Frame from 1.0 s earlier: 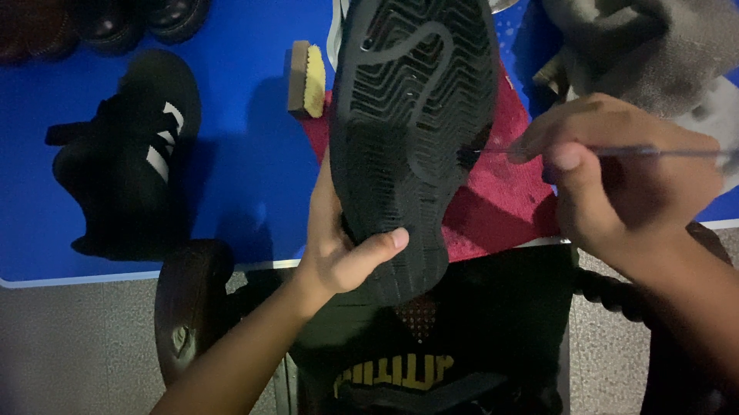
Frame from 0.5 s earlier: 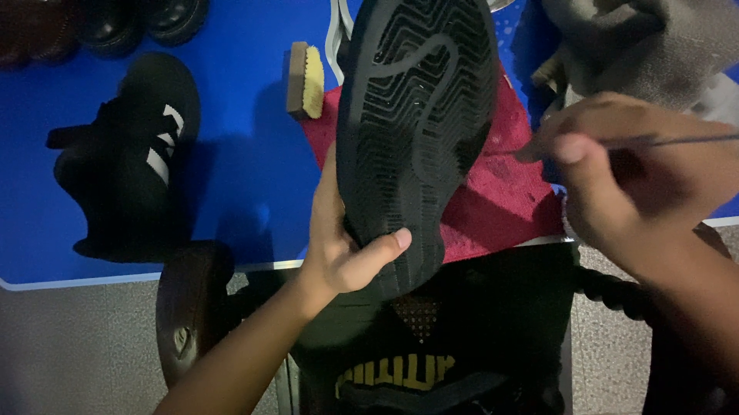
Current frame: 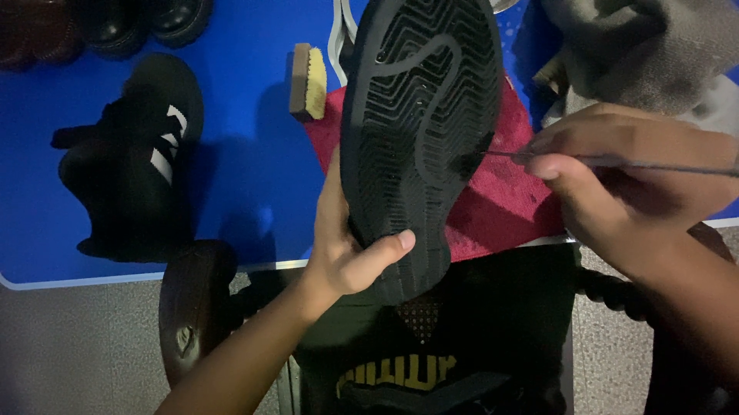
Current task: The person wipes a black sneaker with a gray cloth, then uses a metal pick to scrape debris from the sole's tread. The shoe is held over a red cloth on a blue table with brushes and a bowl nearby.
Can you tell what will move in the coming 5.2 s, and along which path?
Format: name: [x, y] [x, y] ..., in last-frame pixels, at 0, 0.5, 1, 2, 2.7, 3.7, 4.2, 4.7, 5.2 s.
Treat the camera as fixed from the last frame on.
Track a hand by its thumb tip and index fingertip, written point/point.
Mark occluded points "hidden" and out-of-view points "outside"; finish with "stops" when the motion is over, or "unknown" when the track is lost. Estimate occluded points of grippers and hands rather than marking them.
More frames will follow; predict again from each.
black sneaker: [416, 138] [411, 147] [424, 151] [412, 159] [419, 160] [412, 160] stops
thin metal pick: [618, 163] [537, 235] [565, 117] [553, 235] [575, 99] [595, 165] [569, 130] [584, 127] [608, 116]
left hand: [407, 237]/[376, 137] [422, 247]/[385, 154] [419, 248]/[387, 144] [415, 250]/[398, 188] [413, 250]/[387, 154] [410, 244]/[390, 168] [408, 245]/[393, 177] [402, 241]/[390, 178] [402, 239]/[392, 170]
right hand: [535, 162]/[542, 157] [480, 213]/[518, 186] [547, 94]/[565, 144] [490, 219]/[512, 187] [528, 101]/[543, 142] [521, 164]/[533, 157] [563, 112]/[554, 142] [543, 123]/[534, 150] [572, 102]/[561, 97]

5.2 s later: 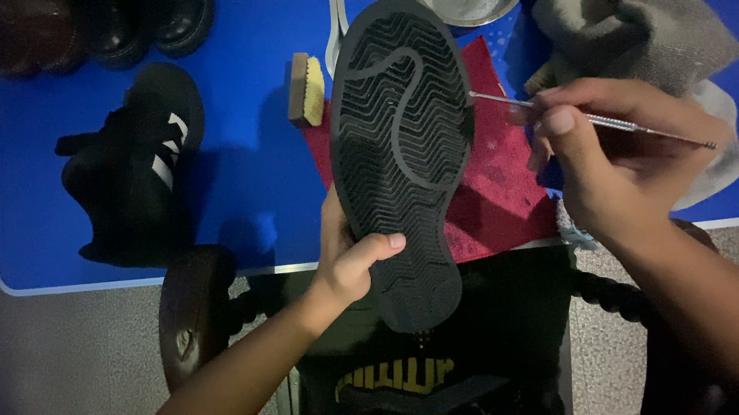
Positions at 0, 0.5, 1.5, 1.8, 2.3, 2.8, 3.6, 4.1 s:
black sneaker: [402, 161] [414, 159] [429, 176] [418, 178] [406, 177] [404, 164] [420, 164] [432, 170]
thin metal pick: [589, 118] [613, 112] [632, 138] [606, 148] [572, 131] [613, 139] [584, 170] [551, 197]
left hand: [396, 239]/[387, 172] [407, 248]/[386, 162] [411, 257]/[403, 182] [400, 246]/[404, 182] [382, 237]/[386, 198] [379, 241]/[380, 173] [391, 254]/[395, 180] [410, 258]/[404, 164]
right hand: [555, 104]/[546, 100] [579, 100]/[560, 108] [566, 129]/[540, 131] [554, 140]/[531, 131] [547, 128]/[525, 113] [599, 118]/[556, 118] [547, 164]/[550, 148] [508, 184]/[506, 174]

